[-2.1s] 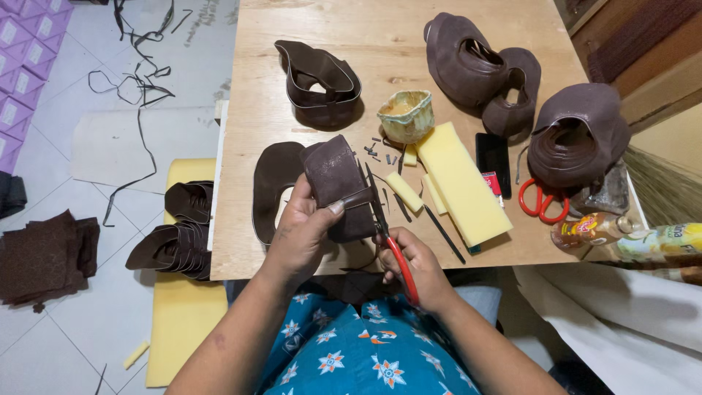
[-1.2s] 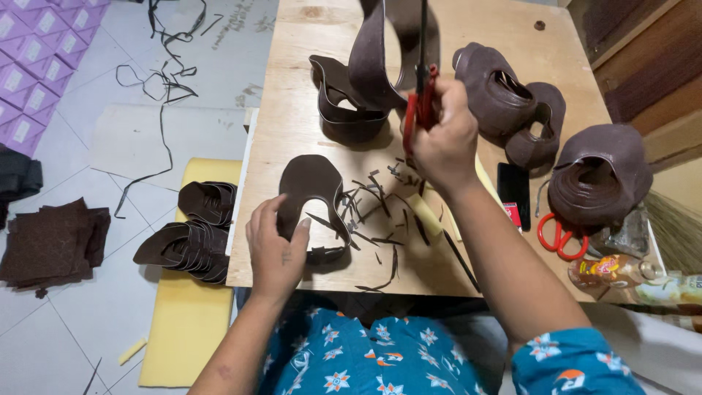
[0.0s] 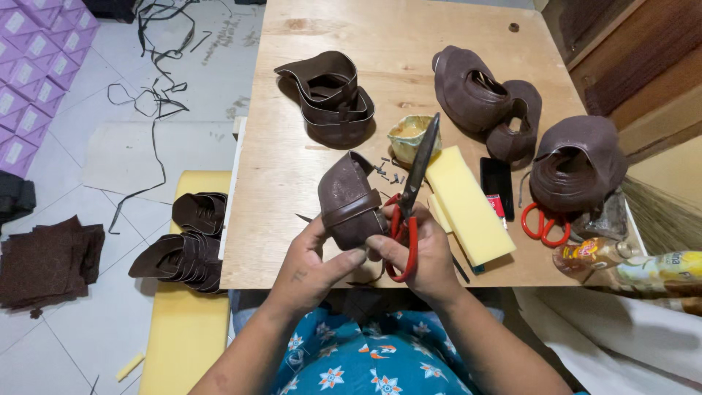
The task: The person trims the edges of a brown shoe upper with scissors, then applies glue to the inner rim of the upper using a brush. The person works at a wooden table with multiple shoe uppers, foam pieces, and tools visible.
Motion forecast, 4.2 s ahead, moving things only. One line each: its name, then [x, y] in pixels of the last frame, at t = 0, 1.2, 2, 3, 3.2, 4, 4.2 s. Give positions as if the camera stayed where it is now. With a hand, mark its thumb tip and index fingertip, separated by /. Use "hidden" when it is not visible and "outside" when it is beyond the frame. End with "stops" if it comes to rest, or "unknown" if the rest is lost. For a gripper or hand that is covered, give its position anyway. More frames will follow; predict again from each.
brown leather shoe upper: [351, 201] [327, 205] [332, 202] [328, 204] [325, 202] [328, 199] [321, 206]
red-handled scissors: [407, 208] [380, 267] [383, 265] [376, 264] [376, 262] [396, 214] [369, 240]
left hand: [357, 256]/[356, 218] [339, 222]/[329, 195] [327, 216]/[326, 187] [316, 208]/[322, 185] [321, 213]/[323, 188] [349, 234]/[346, 206] [351, 230]/[341, 205]
right hand: [376, 244]/[386, 215] [391, 281]/[374, 286] [396, 275]/[376, 287] [388, 270]/[369, 282] [384, 272]/[370, 282] [367, 232]/[383, 211] [355, 255]/[367, 227]

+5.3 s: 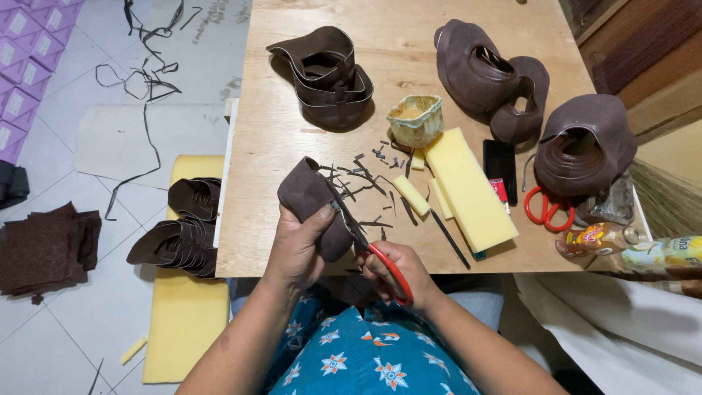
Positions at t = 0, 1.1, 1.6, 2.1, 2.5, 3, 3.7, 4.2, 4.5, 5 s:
brown leather shoe upper: [315, 205] [323, 207] [314, 197] [317, 199] [299, 153] [335, 154] outside [315, 27] [304, 47] [301, 69]
stack of nested brown shoe uppers: [332, 95] [332, 95] [332, 95] [332, 95] [332, 95] [332, 95] [332, 95] [332, 95] [324, 78] [326, 85]
red-handled scissors: [365, 246] [366, 247] [374, 246] [372, 244] [379, 216] stops
left hand: [330, 209]/[313, 176] [340, 221]/[327, 185] [332, 212]/[318, 171] [335, 208]/[319, 172] [327, 215]/[328, 196] [327, 233]/[338, 210] [315, 178]/[308, 169] [315, 176]/[308, 168] [313, 177]/[307, 172] [311, 182]/[300, 168]
right hand: [369, 256]/[360, 265] [364, 259]/[365, 270] [373, 266]/[363, 254] [371, 264]/[370, 266] [381, 233]/[399, 226] [367, 238]/[375, 196] [323, 52]/[319, 34] [327, 72]/[326, 64] [323, 90]/[325, 83] [307, 130]/[314, 115]

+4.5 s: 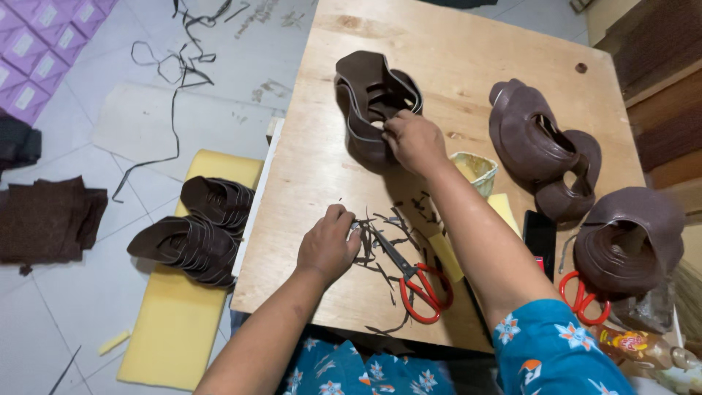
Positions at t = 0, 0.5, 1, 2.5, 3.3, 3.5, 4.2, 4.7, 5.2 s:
brown leather shoe upper: [373, 92] [369, 119] [367, 168] hidden hidden hidden hidden hidden hidden
stack of nested brown shoe uppers: [375, 115] [378, 127] [365, 176] [427, 164] [309, 171] [306, 176] [118, 211] [150, 254] [170, 217]
left hand: [358, 232]/[351, 224] [353, 236]/[344, 217] [349, 268]/[332, 235] [360, 283]/[357, 226] [304, 248]/[290, 225] [296, 261]/[274, 227] [131, 270]/[139, 263] [145, 283]/[155, 281] [140, 238]/[155, 248]
right hand: [382, 139]/[385, 132] [361, 181]/[372, 167] [366, 283]/[361, 252] [398, 266]/[398, 253] [330, 275]/[319, 253] [332, 270]/[322, 255] [287, 304]/[281, 271] [271, 296]/[268, 270] [269, 283]/[268, 257]

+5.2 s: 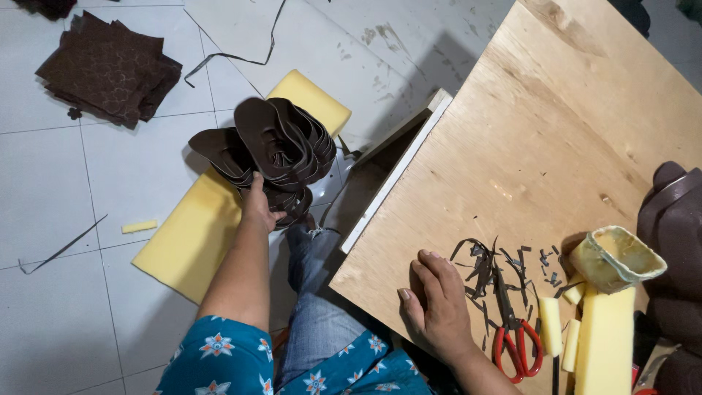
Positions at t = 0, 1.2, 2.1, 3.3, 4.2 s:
stack of nested brown shoe uppers: [274, 143] [289, 149] stops
red-handled scissors: [510, 325] [516, 333] [645, 376] [670, 386] [670, 386]
small yellow foam strip: [551, 326] [551, 326] [551, 326] [599, 290] [526, 299]
left hand: [257, 161]/[255, 173] [508, 349]/[522, 298] [544, 376]/[570, 327] [540, 345]/[540, 320] [538, 336]/[542, 294]
right hand: [404, 291]/[416, 263] [542, 385]/[562, 377] outside [619, 319]/[619, 313] [581, 309]/[590, 295]

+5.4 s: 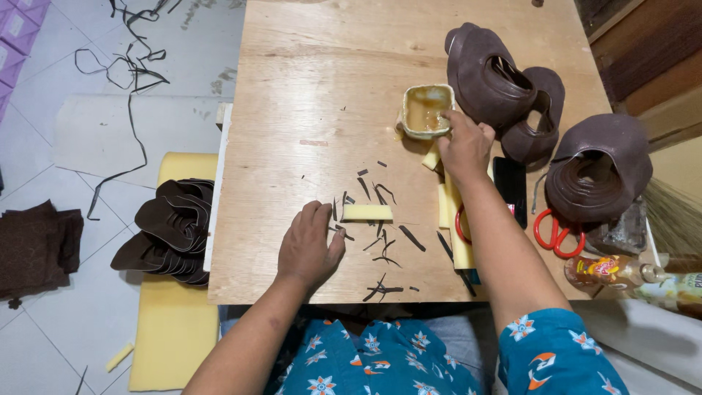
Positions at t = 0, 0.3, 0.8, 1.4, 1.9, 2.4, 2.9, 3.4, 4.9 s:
square glue cup: [428, 111] [435, 102] [424, 97] stops
large yellow foam block: [462, 236] [462, 236] [462, 236] [462, 236] [462, 236] [462, 236] [462, 236] [462, 236] [483, 207]
small yellow foam strip: [367, 213] [367, 213] [367, 213] [367, 213] [390, 156] [361, 215] [380, 174] [352, 281] [417, 213]
brown leather trimmings: [373, 230] [373, 230] [373, 230] [373, 230] [373, 230] [372, 234] [371, 230] [363, 311] hidden
left hand: [340, 232]/[327, 206] [342, 232]/[328, 206] [341, 226]/[328, 202] [341, 227]/[332, 195] [341, 237]/[335, 206] [326, 229]/[323, 206] [326, 228]/[324, 208] [327, 228]/[325, 207] [375, 268]/[372, 259]
right hand: [440, 136]/[443, 113] [457, 124]/[454, 104] [453, 100]/[439, 86] [411, 151]/[409, 142] [401, 170]/[401, 160] [380, 224]/[380, 207] [396, 184]/[394, 175] [379, 278]/[367, 267] [497, 260]/[529, 250]

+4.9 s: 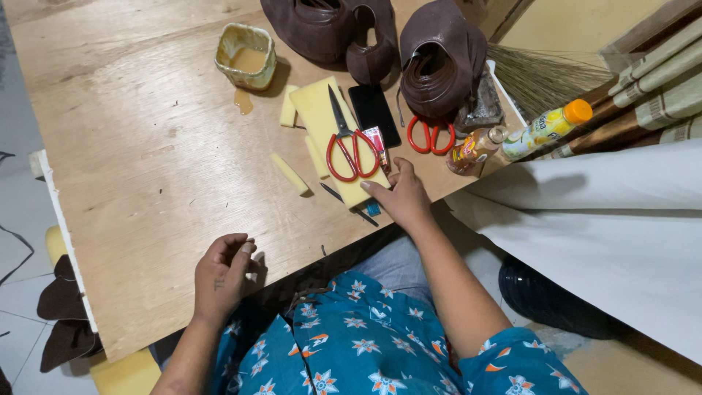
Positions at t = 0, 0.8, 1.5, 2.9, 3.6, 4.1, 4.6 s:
square glue cup: [246, 56] [246, 56] [246, 56] [241, 47] [163, 56] [153, 95] [153, 95]
large yellow foam block: [340, 142] [336, 150] [370, 137] stops
wooden-handled glue brush: hidden hidden [346, 169] [320, 130] [324, 100] [314, 133] [326, 122]
left hand: [248, 247]/[248, 240] [251, 246]/[249, 239] [258, 244]/[255, 239] [217, 66]/[226, 1] [181, 92]/[120, 46] [187, 137]/[116, 116] [232, 189]/[213, 169]
right hand: [369, 185]/[398, 162] [352, 182]/[365, 170] [425, 145]/[422, 145] [327, 134]/[322, 120] [323, 86]/[318, 93] [309, 124]/[304, 124] [331, 114]/[315, 114]

